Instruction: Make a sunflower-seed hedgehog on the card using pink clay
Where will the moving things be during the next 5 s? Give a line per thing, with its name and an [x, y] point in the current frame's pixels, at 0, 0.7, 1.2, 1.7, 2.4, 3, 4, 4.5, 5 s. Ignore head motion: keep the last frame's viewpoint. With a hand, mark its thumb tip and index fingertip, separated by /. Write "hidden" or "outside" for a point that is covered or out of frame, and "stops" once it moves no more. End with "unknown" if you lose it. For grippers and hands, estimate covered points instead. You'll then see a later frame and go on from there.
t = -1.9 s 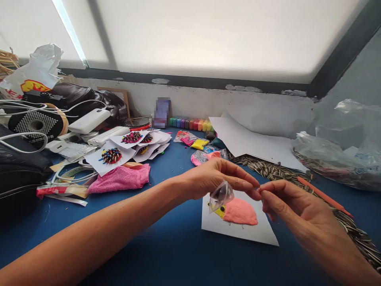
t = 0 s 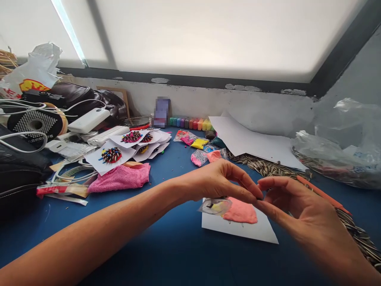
small bag of black clay: [215, 206] [211, 197] [201, 197] [201, 198] [201, 197] [201, 198] [200, 197] [201, 193] [255, 206]
small black clay piece: hidden [254, 196] [250, 226] [250, 227] [250, 223] [250, 222] [252, 224] stops
left hand: [261, 200]/[261, 201] [249, 190]/[248, 186] [219, 191]/[218, 190] [216, 191]/[216, 192] [216, 193]/[216, 193] [215, 192]/[216, 193] [215, 192]/[216, 193] [223, 184]/[218, 187] [256, 202]/[261, 194]
right hand: [254, 199]/[257, 186] [259, 200]/[255, 201] [257, 234]/[253, 234] [259, 233]/[256, 236] [259, 226]/[253, 228] [257, 227]/[253, 229] unknown

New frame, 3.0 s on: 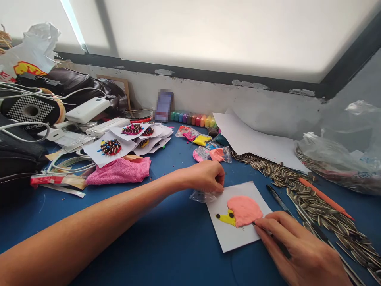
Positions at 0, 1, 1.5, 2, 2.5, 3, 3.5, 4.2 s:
small bag of black clay: [203, 195] [202, 195] [203, 191] [261, 208] [264, 208] [265, 210] [268, 211] [232, 163]
left hand: [217, 191]/[219, 191] [218, 190]/[219, 192] [227, 183]/[221, 185] [262, 203]/[268, 195] [262, 213]/[269, 201] [269, 229]/[277, 209] [282, 238]/[282, 214] [239, 171]/[235, 165]

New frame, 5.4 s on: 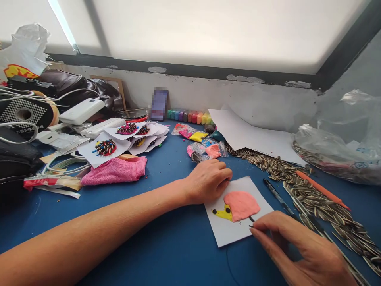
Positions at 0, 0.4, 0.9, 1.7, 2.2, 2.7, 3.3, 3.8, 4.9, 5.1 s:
white card with clay hedgehog: [238, 211] [237, 210] [238, 210] [238, 210] [238, 210] [238, 211] [238, 210] [239, 210] [237, 229] [237, 229]
left hand: [226, 180]/[226, 181] [226, 180]/[226, 182] [227, 179]/[224, 182] [228, 180]/[227, 184] [227, 179]/[226, 183] [227, 180]/[227, 183] [227, 180]/[227, 183] [228, 180]/[227, 183] [281, 201]/[280, 219] [305, 219]/[297, 244]

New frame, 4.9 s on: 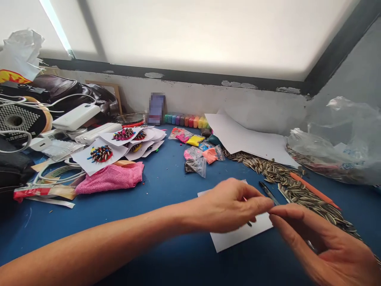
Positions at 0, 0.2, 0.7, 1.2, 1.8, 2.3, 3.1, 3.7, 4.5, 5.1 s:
white card with clay hedgehog: [238, 230] [238, 230] [238, 230] [238, 230] [238, 230] [238, 230] [234, 214] stops
small black clay piece: hidden hidden hidden [278, 220] [271, 207] [274, 223] [238, 226] stops
left hand: [275, 204]/[274, 222] [297, 222]/[291, 246] [296, 222]/[285, 246] [290, 228]/[287, 236] [284, 211]/[274, 219] [285, 221]/[280, 237] [216, 190]/[226, 192] [216, 190]/[226, 191] [218, 189]/[226, 191] [219, 190]/[226, 191]
right hand: [271, 217]/[267, 212] [274, 218]/[277, 222] [272, 229]/[271, 220] [272, 220]/[269, 212] [297, 218]/[288, 221] [280, 232]/[275, 219] [244, 236]/[240, 234] [241, 232]/[238, 234] [240, 228]/[238, 233] [247, 241]/[237, 228]

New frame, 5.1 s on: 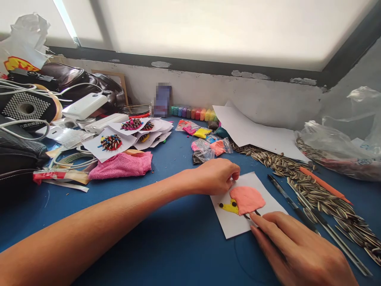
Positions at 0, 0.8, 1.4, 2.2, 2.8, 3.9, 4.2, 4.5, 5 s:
pile of sunflower seeds: [292, 172] [292, 172] [292, 172] [292, 172] [292, 172] [292, 172] [292, 172] [281, 166] [259, 160]
left hand: [228, 181]/[235, 183] [229, 181]/[234, 183] [229, 180]/[234, 183] [226, 173]/[233, 175] [220, 169]/[223, 174] [237, 178]/[239, 180] [239, 179]/[241, 183] [246, 163]/[245, 153] [256, 157]/[248, 152]
right hand: [259, 229]/[247, 217] [258, 241]/[248, 218] [274, 228]/[262, 215] [298, 216]/[278, 199] [307, 203]/[298, 196] [309, 211]/[316, 231] [325, 199]/[322, 206] [293, 177]/[284, 172] [259, 164]/[258, 156]

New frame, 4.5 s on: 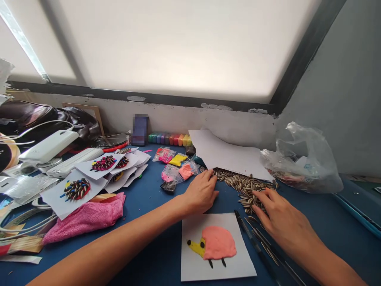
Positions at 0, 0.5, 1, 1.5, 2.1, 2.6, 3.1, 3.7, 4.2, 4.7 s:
pile of sunflower seeds: [247, 188] [230, 183] [227, 187] [243, 195] [231, 192] [240, 194] stops
single sunflower seed: hidden hidden hidden hidden hidden hidden hidden [235, 207] [210, 231] [203, 229]
left hand: [217, 191]/[216, 179] [225, 183]/[220, 176] [223, 180]/[225, 174] [222, 197]/[224, 183] [223, 191]/[223, 187] [215, 195]/[219, 193] [204, 212]/[206, 215] [209, 216]/[207, 219] [207, 217]/[208, 219] [204, 217]/[207, 218]
right hand: [255, 201]/[250, 194] [229, 188]/[229, 180] [223, 183]/[223, 173] [245, 181]/[244, 173] [235, 191]/[227, 186] [248, 208]/[242, 202] [246, 211]/[242, 212] [236, 209]/[238, 213] [214, 230]/[207, 235] [210, 233]/[200, 232]

